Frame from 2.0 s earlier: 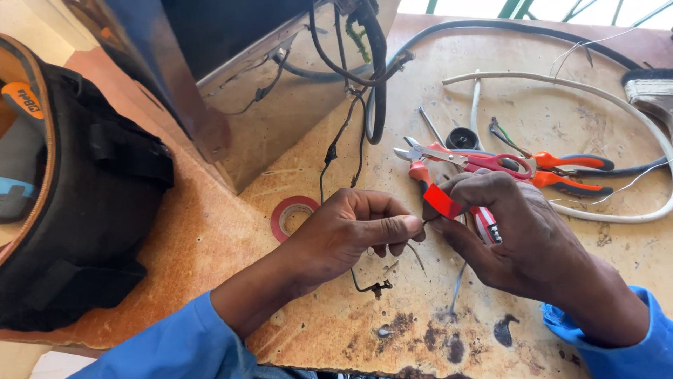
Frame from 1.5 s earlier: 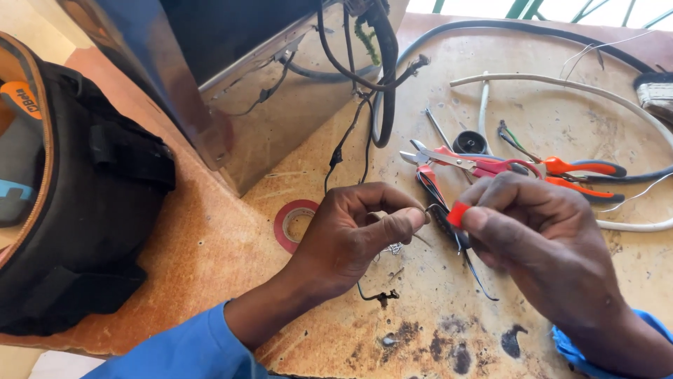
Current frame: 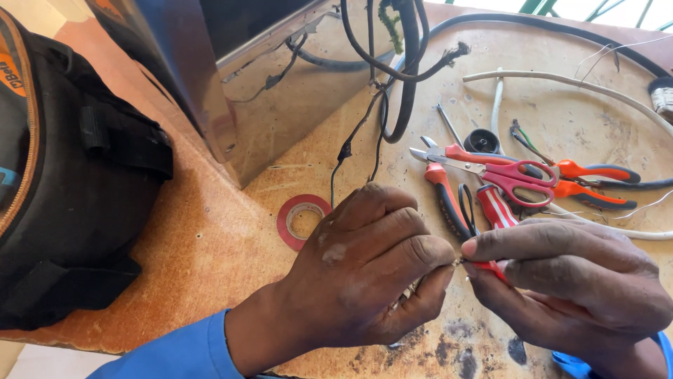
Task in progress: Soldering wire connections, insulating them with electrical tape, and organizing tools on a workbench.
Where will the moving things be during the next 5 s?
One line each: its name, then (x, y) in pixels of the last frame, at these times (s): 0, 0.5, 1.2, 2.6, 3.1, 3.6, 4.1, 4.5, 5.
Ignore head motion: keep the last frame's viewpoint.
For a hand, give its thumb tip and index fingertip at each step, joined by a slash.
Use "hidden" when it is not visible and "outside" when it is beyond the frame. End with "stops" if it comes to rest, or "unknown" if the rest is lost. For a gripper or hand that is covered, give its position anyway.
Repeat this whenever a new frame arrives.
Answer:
strip of red electrical tape: (490, 267) (490, 258) (475, 251) (444, 217) (442, 218) (458, 224) (441, 228) (442, 217) (446, 249)
thin black wire with small metal component: (456, 261) (457, 252) (453, 243) (428, 194) (428, 193) (433, 201) (432, 196) (431, 196) (443, 222)
left hand: (455, 260)/(444, 256) (457, 262)/(444, 254) (451, 246)/(444, 248) (429, 217)/(432, 224) (434, 225)/(433, 230) (429, 220)/(429, 227) (433, 226)/(436, 232) (437, 225)/(434, 232) (436, 227)/(434, 238)
right hand: (466, 271)/(518, 287) (464, 258)/(515, 283) (455, 257)/(495, 281) (452, 230)/(468, 247) (450, 225)/(468, 250) (465, 235)/(486, 260) (453, 227)/(480, 259) (450, 226)/(471, 255) (457, 229)/(440, 249)

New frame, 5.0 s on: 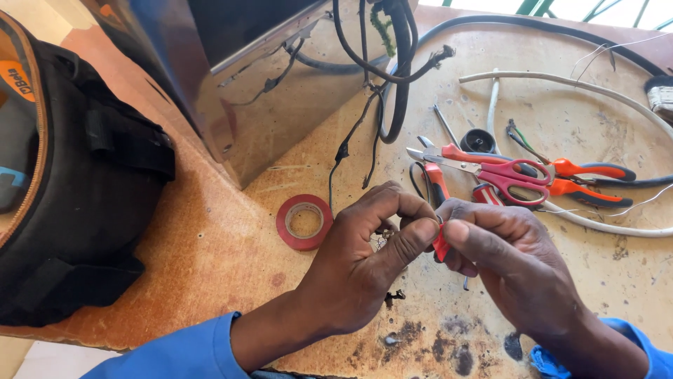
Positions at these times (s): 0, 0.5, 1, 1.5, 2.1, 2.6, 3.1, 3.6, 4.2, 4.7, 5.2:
strip of red electrical tape: (441, 245) (439, 245) (434, 243) (430, 241) (434, 241) (429, 246) (427, 240) (425, 227) (426, 224) (437, 223) (441, 231)
thin black wire with small metal component: (437, 219) (444, 217) (437, 226) (421, 238) (422, 239) (419, 242) (417, 237) (438, 227) (392, 227) (433, 250) (436, 273)
left hand: (430, 224)/(428, 234) (427, 226)/(426, 236) (435, 236)/(427, 243) (425, 246)/(424, 242) (430, 242)/(426, 240) (432, 246)/(425, 247) (424, 250)/(424, 218) (427, 236)/(416, 181) (424, 231)/(409, 204) (436, 231)/(415, 208) (436, 240)/(423, 214)
right hand: (452, 226)/(436, 246) (467, 232)/(444, 202) (440, 241)/(442, 224) (439, 238)/(439, 232) (440, 247)/(443, 229) (440, 253)/(442, 235) (441, 256)/(443, 238) (436, 250)/(436, 234) (431, 241)/(438, 230) (443, 235)/(447, 229) (444, 238)/(455, 244)

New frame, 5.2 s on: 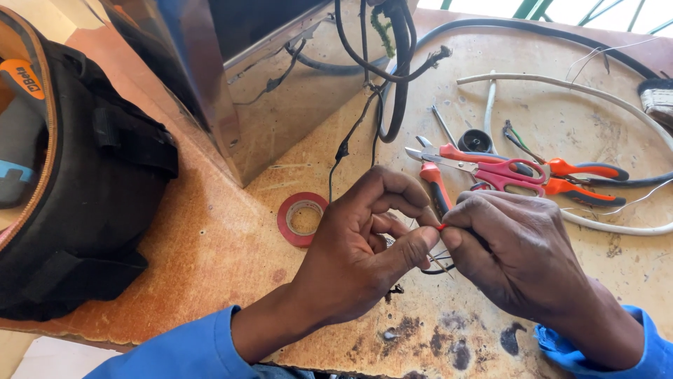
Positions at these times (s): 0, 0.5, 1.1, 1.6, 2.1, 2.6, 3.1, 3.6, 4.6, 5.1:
strip of red electrical tape: (441, 226) (437, 228) (434, 230) (433, 231) (433, 231) (432, 239) (436, 235) (429, 240) (415, 202) (405, 192)
thin black wire with small metal component: (435, 267) (442, 279) (443, 286) (456, 294) (463, 290) (457, 292) (474, 308) (478, 301) (469, 245) (473, 184)
left hand: (436, 234)/(423, 209) (441, 239)/(426, 212) (422, 231)/(406, 212) (429, 236)/(404, 206) (421, 227)/(397, 205) (426, 237)/(408, 212) (425, 238)/(408, 214) (420, 239)/(406, 222) (399, 205)/(361, 201) (392, 200)/(357, 189)
right hand: (443, 233)/(454, 239) (450, 234)/(455, 245) (431, 247)/(434, 226) (442, 236)/(438, 233) (442, 245)/(431, 222) (439, 247)/(436, 240) (434, 241)/(442, 233) (429, 245)/(437, 239) (489, 189)/(420, 265) (504, 217)/(463, 169)

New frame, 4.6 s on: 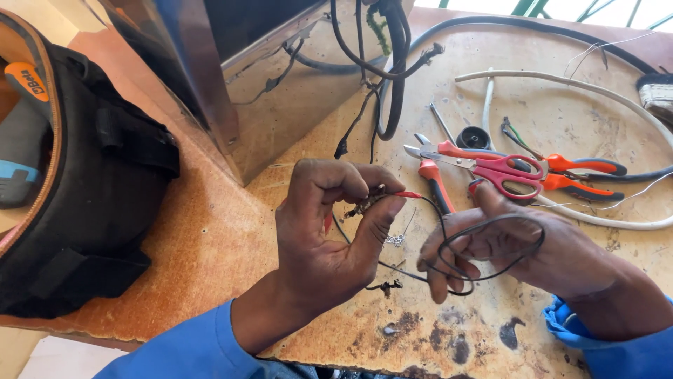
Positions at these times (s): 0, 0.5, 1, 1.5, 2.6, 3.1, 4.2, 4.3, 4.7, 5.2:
strip of red electrical tape: (408, 195) (399, 186) (391, 210) (399, 220) (408, 241) hidden (402, 270) hidden hidden hidden
thin black wire with small metal component: (463, 237) (466, 177) (471, 199) (466, 189) (437, 278) (434, 281) (443, 296) (443, 294) (438, 283) (436, 271)
left hand: (393, 198)/(355, 194) (386, 193)/(351, 183) (381, 210)/(375, 195) (386, 222)/(391, 205) (417, 216)/(418, 219) (418, 223)/(413, 227) (423, 258)/(425, 245) (426, 260)/(421, 249) (428, 248)/(419, 246) (429, 245)/(422, 246)
right hand: (482, 182)/(416, 259) (497, 210)/(458, 164) (518, 196)/(482, 133) (540, 149)/(531, 112) (432, 226)/(435, 235) (422, 234)/(426, 244) (437, 259)/(427, 240) (436, 263)/(428, 242) (428, 242)/(432, 230) (428, 239)/(432, 219)

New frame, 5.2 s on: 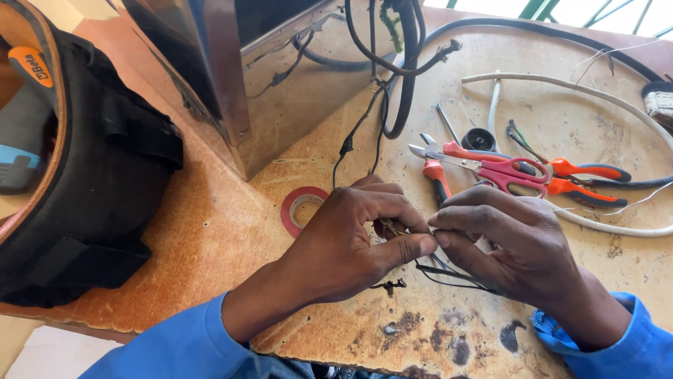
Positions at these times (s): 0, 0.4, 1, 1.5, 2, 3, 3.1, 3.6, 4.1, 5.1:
thin black wire with small metal component: (442, 272) (441, 272) (439, 267) (436, 272) (431, 274) (420, 265) (419, 268) (414, 279) stops
left hand: (436, 245)/(429, 246) (436, 248)/(432, 246) (424, 230)/(420, 238) (418, 236)/(415, 241) (429, 239)/(423, 230) (430, 230)/(417, 237) (429, 228)/(423, 233) (423, 235)/(414, 239) (433, 242)/(419, 246) (433, 240)/(428, 245)
right hand: (434, 240)/(438, 220) (438, 242)/(436, 231) (447, 224)/(445, 220) (428, 236)/(428, 225) (429, 230)/(434, 226) (450, 223)/(442, 210) (446, 228)/(442, 209) (431, 233)/(437, 229) (447, 244)/(439, 226) (445, 237)/(438, 224)

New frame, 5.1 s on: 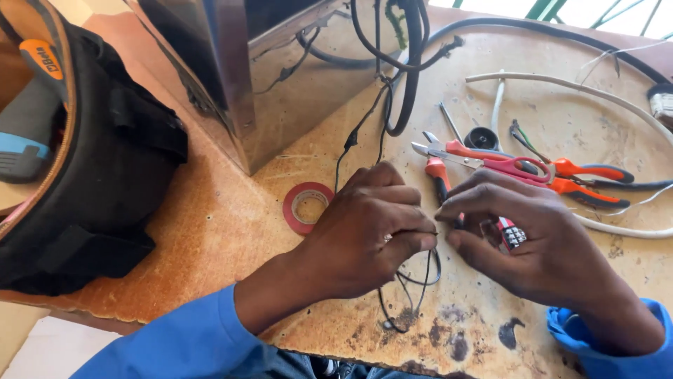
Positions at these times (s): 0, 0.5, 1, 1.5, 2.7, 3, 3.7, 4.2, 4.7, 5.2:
thin black wire with small metal component: (410, 280) (422, 286) (453, 247) (449, 218) (434, 241) (408, 234) (437, 214) (439, 203) (439, 168) (480, 162)
tangled silver solder wire: hidden hidden hidden (397, 264) (429, 156) (431, 171) (433, 199) (437, 204) (431, 224) (440, 224)
left hand: (434, 239)/(428, 244) (436, 236)/(429, 241) (438, 193)/(425, 201) (433, 167)/(429, 168) (418, 142)/(445, 154) (409, 177)/(408, 193) (427, 200)/(424, 206) (421, 199)/(418, 214) (445, 228)/(444, 222) (474, 223)/(460, 219)
right hand: (446, 236)/(438, 223) (451, 226)/(453, 242) (480, 182)/(485, 222) (406, 269)/(390, 259) (447, 237)/(456, 206) (405, 255)/(404, 250) (448, 202)/(452, 194) (450, 205)/(458, 200) (452, 201)/(461, 207) (530, 231)/(546, 208)

